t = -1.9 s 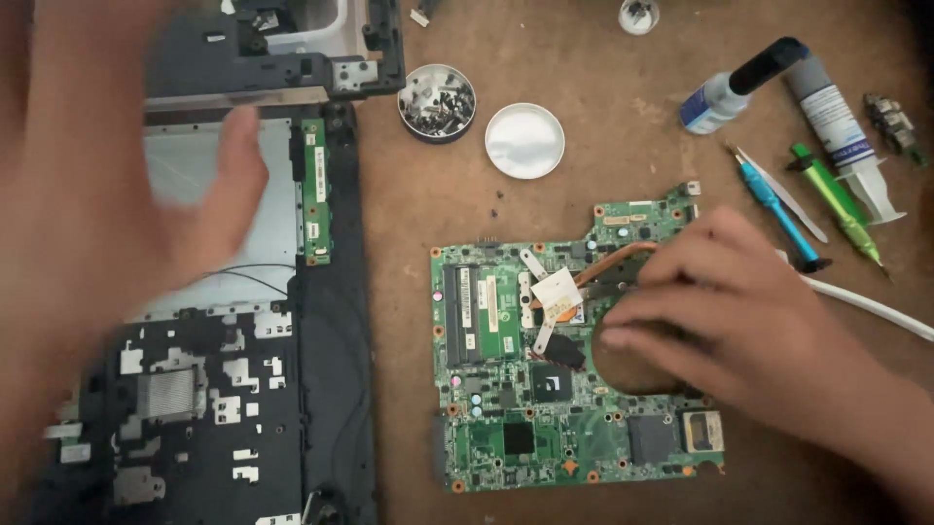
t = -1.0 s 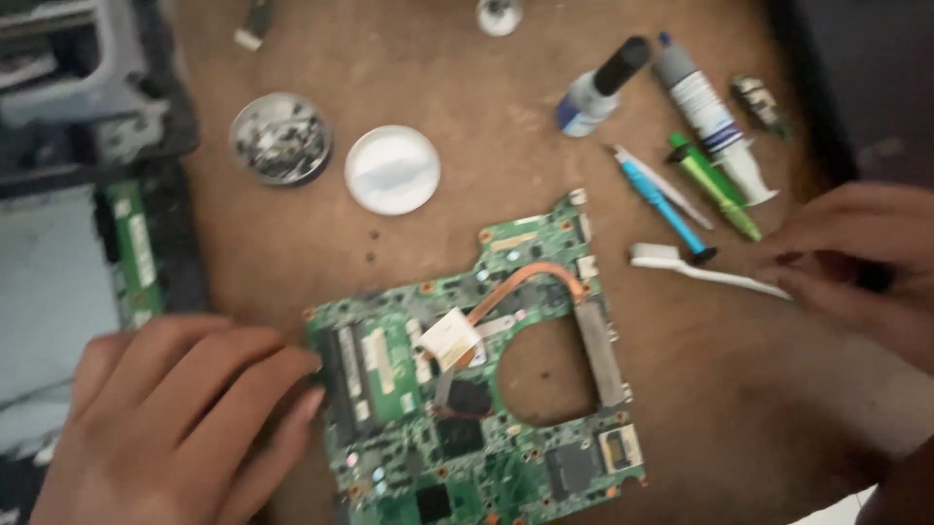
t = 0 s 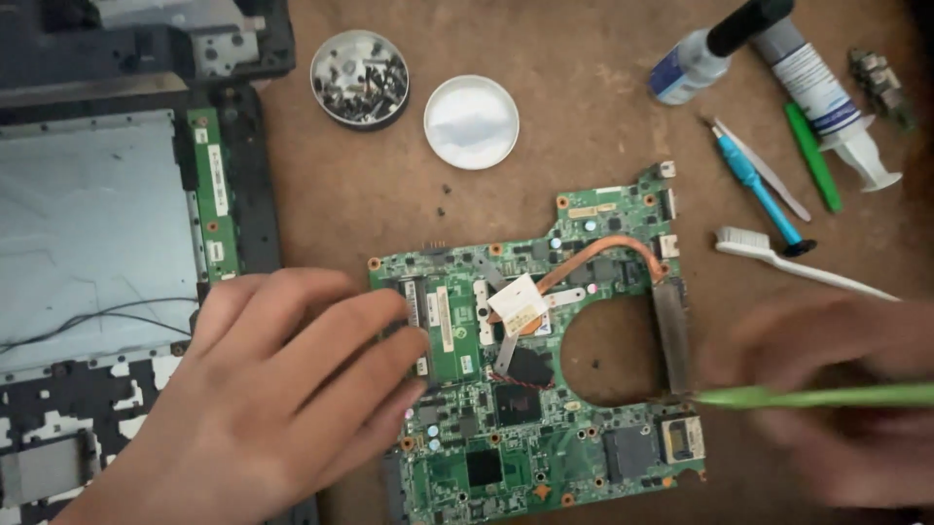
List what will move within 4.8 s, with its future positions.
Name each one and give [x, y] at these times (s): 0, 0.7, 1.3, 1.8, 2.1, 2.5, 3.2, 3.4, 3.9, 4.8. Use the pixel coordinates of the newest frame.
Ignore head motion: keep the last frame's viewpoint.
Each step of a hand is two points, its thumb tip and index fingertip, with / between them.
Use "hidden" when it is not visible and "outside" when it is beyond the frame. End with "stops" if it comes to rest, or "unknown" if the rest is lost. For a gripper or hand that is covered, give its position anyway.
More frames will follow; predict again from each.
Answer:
green precision screwdriver with black cap: [825, 397] [744, 386] [807, 387] [814, 394] [805, 405] [794, 402] [770, 268] [776, 281] [762, 268] [751, 260]
small black screw: [595, 360] [595, 360] [644, 390] [638, 385] [632, 385] [619, 374] [589, 299] [589, 300] [584, 308] [597, 307]
left hand: [418, 371]/[420, 342] [419, 371]/[417, 347] [561, 421]/[570, 364] [645, 414]/[619, 367] [628, 381]/[620, 376] [617, 372]/[611, 366] [583, 318]/[578, 313] [581, 317]/[573, 307] [591, 327]/[575, 312] [601, 334]/[583, 303]
right hand: [731, 424]/[724, 402] [659, 401]/[664, 374] [769, 402]/[783, 364] [787, 410]/[798, 372] [768, 416]/[790, 385] [737, 410]/[754, 394] [641, 309]/[638, 272] [647, 312]/[625, 278] [663, 298]/[626, 285] [666, 286]/[644, 274]

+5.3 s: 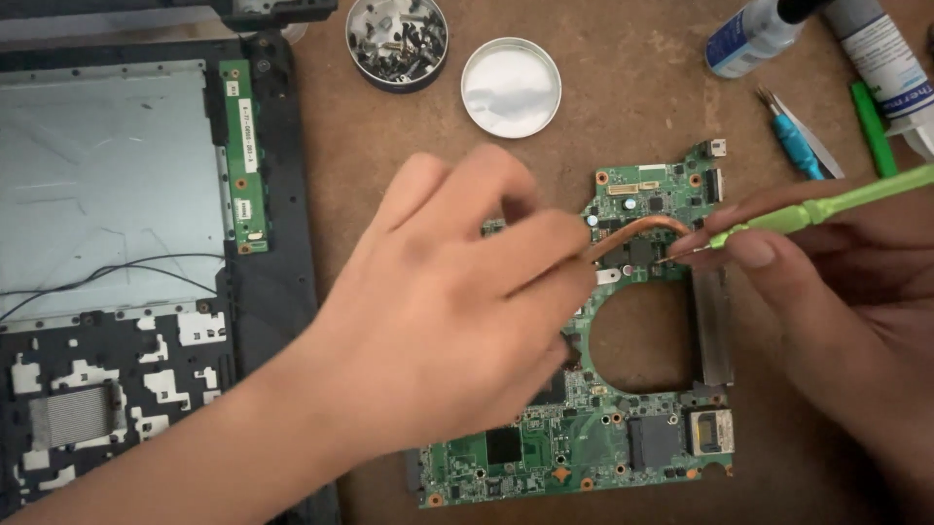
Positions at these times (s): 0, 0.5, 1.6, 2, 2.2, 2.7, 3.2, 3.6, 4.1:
green precision screwdriver with black cap: [817, 210] [792, 213] [795, 250] [790, 261] [782, 243] [761, 267] [756, 270] [751, 271] [760, 265]
left hand: [546, 281]/[553, 288] [581, 290]/[563, 276] [538, 343]/[567, 205] [544, 328]/[568, 203] [546, 321]/[571, 200] [543, 310]/[587, 206] [543, 311]/[581, 216] [544, 315]/[577, 219] [534, 327]/[574, 232]
right hand: [738, 224]/[716, 225] [687, 247]/[673, 233] [686, 275]/[677, 243] [910, 173]/[691, 246] [906, 172]/[683, 242] [874, 214]/[693, 251] [831, 222]/[666, 271] [829, 229]/[668, 280] [661, 259]/[687, 261]

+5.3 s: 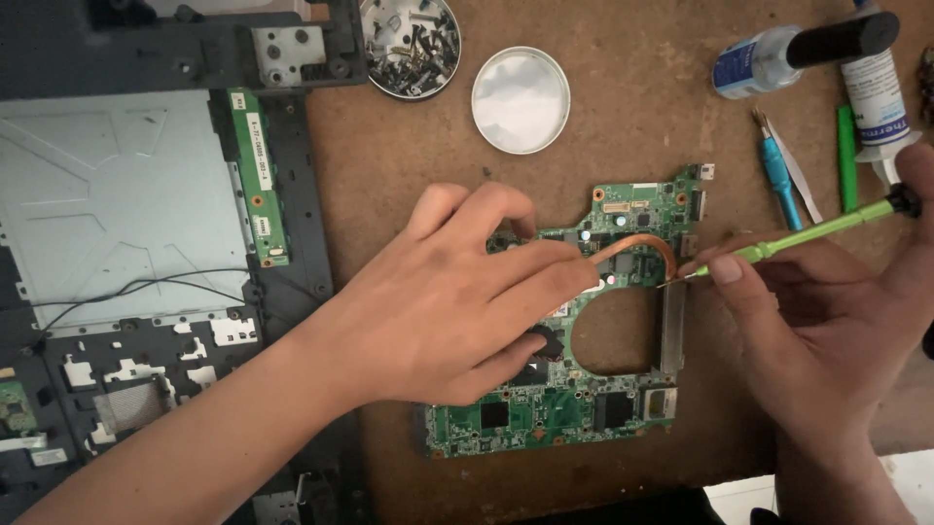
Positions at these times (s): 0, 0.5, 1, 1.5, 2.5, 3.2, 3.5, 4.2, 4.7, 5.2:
green precision screwdriver with black cap: [795, 239] [793, 235] [757, 257] [737, 272] [731, 321] [708, 330] [707, 328] [670, 344] [675, 342] [683, 338]
left hand: [540, 328]/[591, 271] [542, 328]/[587, 274] [540, 329]/[584, 276] [539, 335]/[580, 272] [529, 341]/[561, 268] [478, 344]/[563, 271] [493, 341]/[565, 270] [541, 331]/[575, 293] [546, 335]/[575, 289] [546, 337]/[577, 288]
right hand: [713, 249]/[761, 215] [705, 251]/[902, 159] [673, 268]/[684, 251] [655, 280]/[754, 249] [650, 303]/[843, 325] [712, 331]/[638, 289] [663, 330]/[643, 285] [635, 336]/[713, 352] [637, 331]/[728, 362] [637, 325]/[747, 353]

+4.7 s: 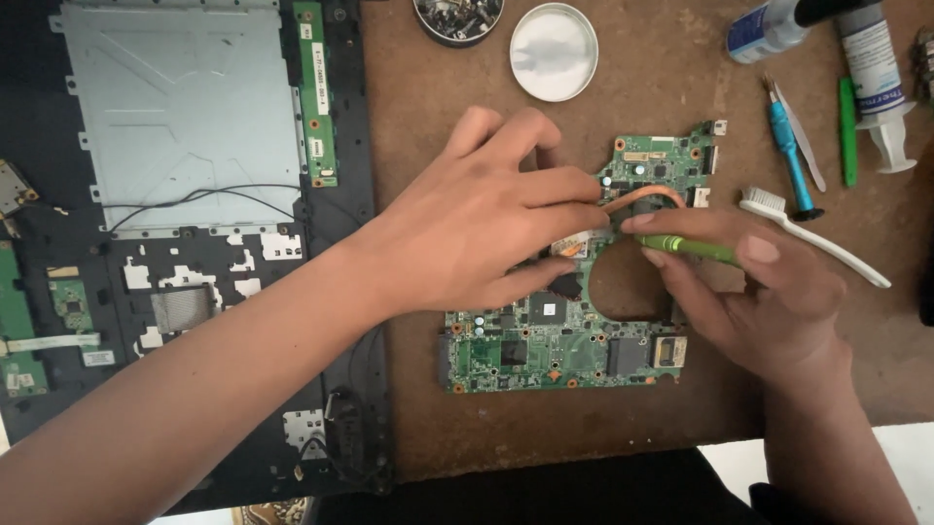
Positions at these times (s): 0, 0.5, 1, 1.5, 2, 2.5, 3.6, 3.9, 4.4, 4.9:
green precision screwdriver with black cap: [692, 248] [699, 244] [702, 244] [700, 245] [711, 248] [711, 256] [704, 244] [710, 241] [702, 249] [778, 258]
left hand: [568, 266]/[598, 218] [568, 269]/[600, 217] [567, 269]/[598, 217] [567, 268]/[596, 217] [564, 267]/[595, 212] [567, 264]/[595, 210] [565, 269]/[598, 219] [566, 270]/[598, 220] [568, 270]/[598, 221] [556, 176]/[551, 146]
right hand: [654, 256]/[743, 240] [654, 253]/[760, 226] [649, 244]/[761, 218] [648, 242]/[722, 226] [710, 247]/[651, 225] [736, 261]/[655, 234] [661, 249]/[791, 224] [654, 245]/[746, 217] [664, 249]/[775, 240] [707, 244]/[776, 240]

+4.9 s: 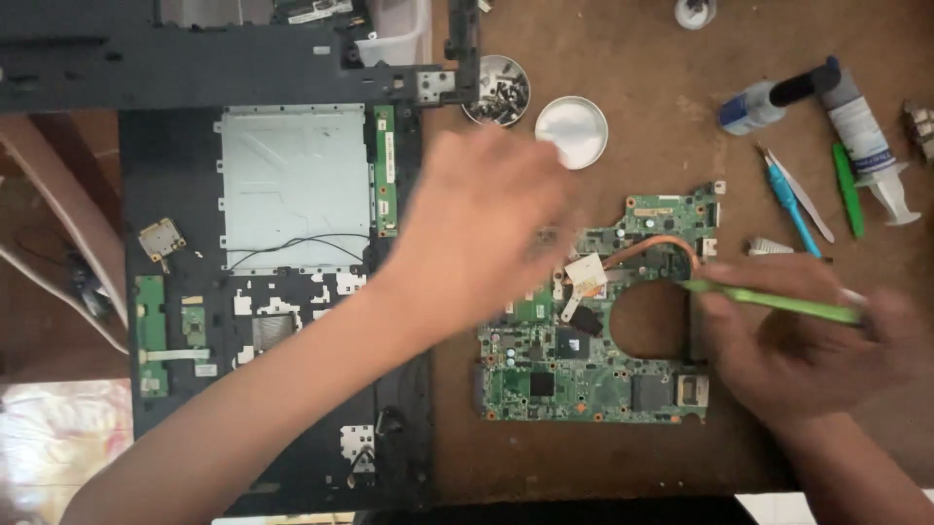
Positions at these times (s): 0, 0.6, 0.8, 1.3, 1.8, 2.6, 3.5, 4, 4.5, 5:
green precision screwdriver with black cap: [771, 300] [873, 278] [876, 269] [874, 254] [853, 252] [726, 302] [692, 321] [654, 288] [645, 276] [651, 270]
small black screw: hidden [544, 202] hidden hidden hidden [585, 318] [571, 330] [575, 314] [571, 299] hidden
left hand: [571, 232]/[565, 209] [531, 194]/[515, 207] [519, 187]/[513, 207] [527, 202]/[531, 197] [524, 205]/[518, 212] [572, 320]/[566, 300] [569, 345]/[565, 327] [572, 325]/[559, 305] [569, 308]/[550, 292] [557, 305]/[559, 288]
right hand: [708, 289]/[767, 285] [832, 266]/[835, 257] [820, 255]/[811, 246] [812, 242]/[893, 240] [794, 239]/[791, 235] [674, 320]/[824, 250] [643, 327]/[721, 294] [602, 296]/[678, 232] [607, 284]/[669, 224] [614, 293]/[680, 217]

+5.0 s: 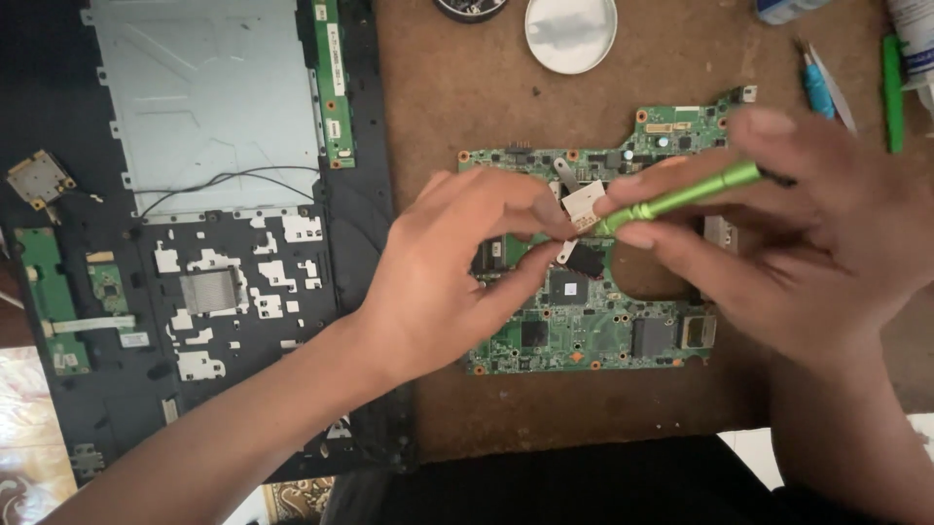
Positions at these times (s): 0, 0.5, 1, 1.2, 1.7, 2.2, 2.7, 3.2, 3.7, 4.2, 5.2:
green precision screwdriver with black cap: [683, 195] [636, 248] [614, 265] [606, 271] [605, 274] [608, 271] [605, 287] [611, 281] [606, 285] [593, 289] [597, 271]
left hand: [554, 245]/[560, 223] [505, 259]/[564, 227] [502, 260]/[559, 229] [504, 258]/[556, 226] [507, 265]/[560, 229] [509, 260]/[555, 224] [510, 264]/[554, 229] [530, 274]/[554, 238] [546, 280]/[550, 265] [540, 276]/[549, 264] [541, 286]/[555, 261]
right hand: [626, 227]/[746, 114] [611, 265]/[670, 214] [600, 276]/[639, 252] [600, 282]/[628, 273] [608, 282]/[627, 266] [604, 280]/[636, 260] [622, 303]/[621, 308] [609, 292]/[633, 277] [589, 289]/[624, 294] [596, 287]/[615, 309] [586, 288]/[599, 269]

